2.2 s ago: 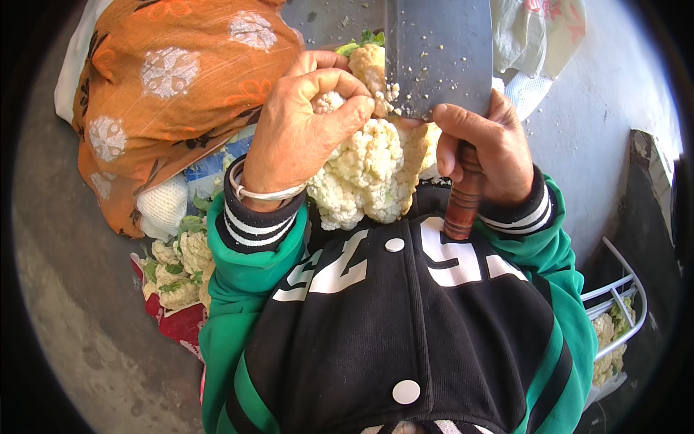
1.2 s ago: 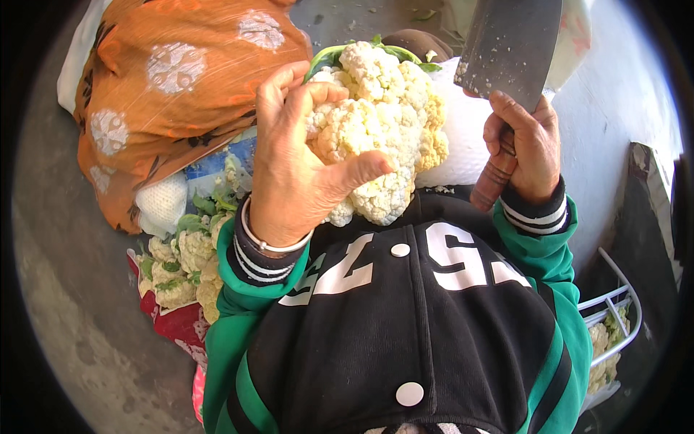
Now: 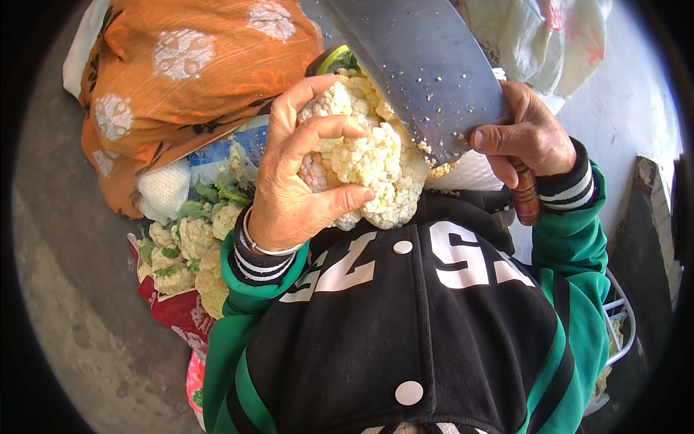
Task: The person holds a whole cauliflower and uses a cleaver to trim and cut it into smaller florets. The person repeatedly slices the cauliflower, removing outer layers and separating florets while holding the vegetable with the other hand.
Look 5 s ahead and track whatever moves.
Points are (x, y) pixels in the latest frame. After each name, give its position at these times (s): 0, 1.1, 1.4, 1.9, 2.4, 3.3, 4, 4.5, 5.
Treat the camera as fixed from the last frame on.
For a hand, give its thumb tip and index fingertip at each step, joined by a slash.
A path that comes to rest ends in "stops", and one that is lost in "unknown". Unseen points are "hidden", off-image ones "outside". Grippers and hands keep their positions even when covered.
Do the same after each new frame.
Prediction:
steel cleaver with wooden handle: (436, 87) (411, 85) (407, 84) (408, 85) (410, 88) (410, 91) (415, 97) (415, 96) (419, 94)
left hand: (378, 198)/(360, 133) (374, 200)/(351, 130) (376, 198)/(351, 129) (380, 201)/(356, 132) (382, 197)/(357, 133) (388, 201)/(362, 137) (383, 199)/(354, 146) (382, 190)/(360, 148) (390, 190)/(366, 149)
right hand: (466, 139)/(455, 129) (443, 137)/(436, 135) (443, 136)/(429, 133) (434, 140)/(416, 128) (433, 145)/(423, 142) (431, 145)/(421, 138) (443, 156)/(429, 147) (440, 151)/(426, 147) (436, 154)/(422, 148)

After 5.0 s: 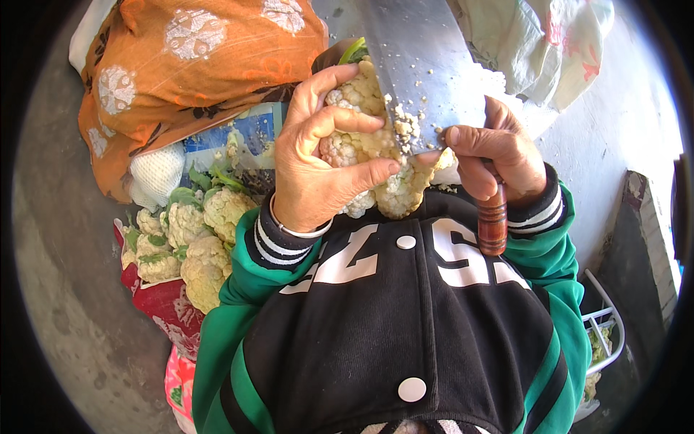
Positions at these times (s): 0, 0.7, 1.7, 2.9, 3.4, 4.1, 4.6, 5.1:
large cauliflower head with green leaves: (380, 136) (388, 123) (378, 125) stops
steel cleaver with wooden handle: (432, 80) (511, 73) (446, 76) (429, 74) (426, 77) stops
left hand: (398, 170)/(378, 128) (375, 165)/(359, 98) (372, 159)/(352, 95) (379, 158)/(359, 97) (379, 154)/(357, 95) (381, 150)/(357, 93) stops
right hand: (444, 136)/(431, 131) (501, 102)/(501, 98) (441, 113)/(440, 111) (434, 113)/(422, 109) (432, 119)/(418, 114) (429, 124)/(416, 119) stops

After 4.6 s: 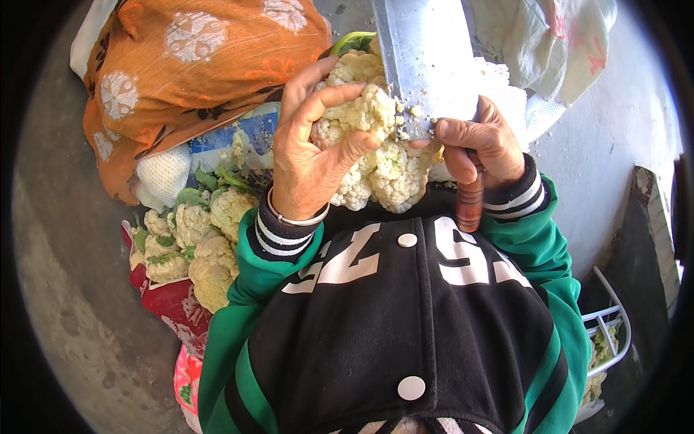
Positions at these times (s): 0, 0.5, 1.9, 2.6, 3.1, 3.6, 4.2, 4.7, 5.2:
steel cleaver with wooden handle: (432, 76) (429, 77) (538, 50) (496, 73) (474, 71) (469, 63) (444, 52) (432, 58) (446, 60)
left hand: (384, 143)/(359, 89) (387, 147)/(361, 91) (374, 141)/(351, 86) (371, 131)/(342, 79) (384, 157)/(361, 106) (390, 161)/(370, 112) (394, 169)/(377, 122) (392, 169)/(371, 119) (399, 167)/(382, 127)
right hand: (437, 125)/(421, 115) (436, 124)/(423, 118) (542, 60)/(527, 69) (483, 101)/(471, 97) (473, 113)/(460, 108) (475, 99)/(463, 108) (454, 96)/(443, 78) (445, 106)/(437, 103) (455, 110)/(443, 109)

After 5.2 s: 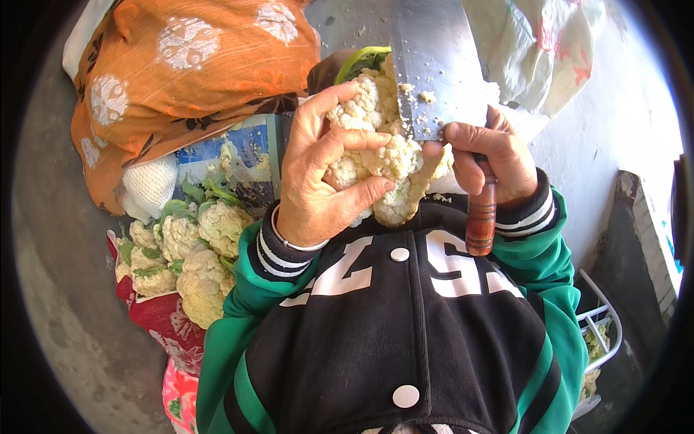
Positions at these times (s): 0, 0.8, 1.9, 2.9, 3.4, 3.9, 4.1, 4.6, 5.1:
large cauliflower head with green leaves: (385, 141) (379, 146) (379, 148) (374, 123) (362, 113) (360, 112) (362, 113) (361, 117) (341, 116)
steel cleaver with wooden handle: (441, 78) (441, 78) (418, 85) (536, 98) (522, 100) (491, 92) (483, 91) (473, 94) (473, 88)
left hand: (393, 183)/(379, 144) (401, 188)/(380, 140) (388, 176)/(375, 140) (315, 94)/(312, 69) (290, 70)/(295, 55) (294, 60)/(303, 49) (300, 64)/(307, 49) (308, 98)/(272, 66) (300, 124)/(272, 81)
right hand: (448, 128)/(437, 125) (465, 121)/(452, 103) (442, 127)/(436, 119) (531, 107)/(517, 109) (519, 110)/(509, 109) (489, 109)/(481, 107) (477, 111)/(474, 108) (468, 117)/(463, 101) (471, 117)/(464, 99)

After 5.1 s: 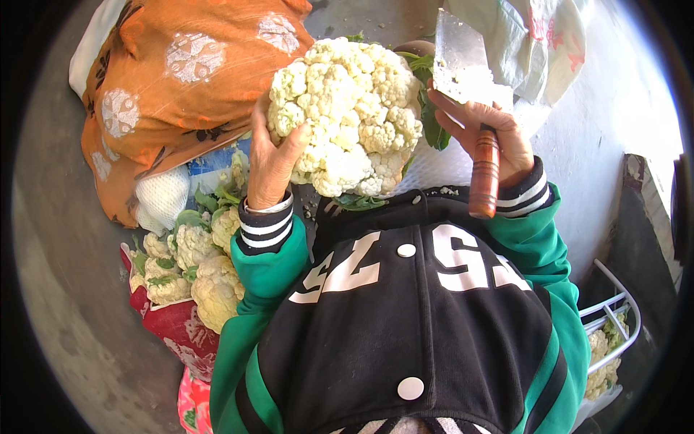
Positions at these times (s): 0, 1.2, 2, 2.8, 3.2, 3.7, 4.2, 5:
large cauliflower head with green leaves: (345, 115) (334, 91) (410, 120) (427, 97) (422, 97) (425, 99) stops
steel cleaver with wooden handle: (466, 78) (498, 63) (514, 125) (528, 82) (505, 76) (501, 73) stops
left hand: (307, 122)/(278, 87) (272, 166)/(232, 93) (372, 138)/(342, 79) (426, 110)/(418, 74) (418, 110)/(414, 76) (418, 113)/(414, 74) (418, 115)/(414, 76) (418, 115)/(420, 78)
right hand: (468, 105)/(460, 90) (508, 117)/(471, 64) (509, 165)/(496, 141) (519, 124)/(516, 118) (508, 108)/(503, 107) (503, 104)/(490, 97) (502, 106)/(489, 95) (499, 105)/(488, 101)

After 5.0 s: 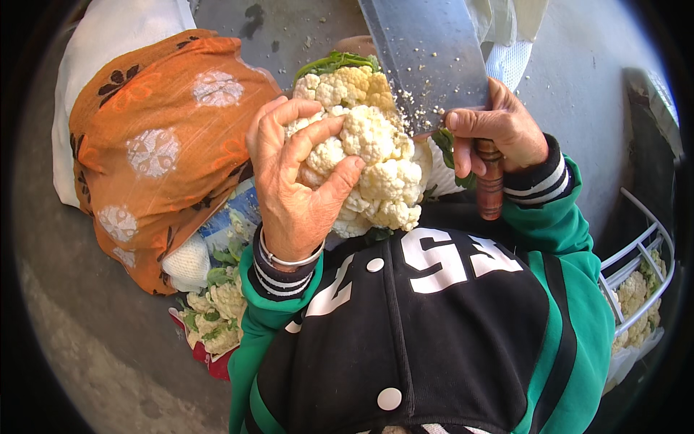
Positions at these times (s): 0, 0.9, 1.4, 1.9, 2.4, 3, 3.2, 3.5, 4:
steel cleaver with wooden handle: (436, 74) (424, 79) (448, 73) (446, 71) (441, 75) (433, 86) (430, 89) (426, 92) (417, 90)
left hand: (354, 163)/(338, 126) (356, 164)/(340, 127) (364, 172)/(346, 135) (369, 174)/(347, 137) (369, 174)/(348, 139) (370, 179)/(355, 145) (366, 179)/(359, 148) (363, 182)/(359, 151) (359, 184)/(357, 153)
right hand: (444, 118)/(431, 113) (437, 121)/(428, 126) (460, 108)/(440, 109) (461, 98)/(448, 115) (456, 92)/(468, 132) (460, 127)/(460, 152) (461, 134)/(453, 153) (456, 139)/(441, 147) (442, 135)/(437, 146)

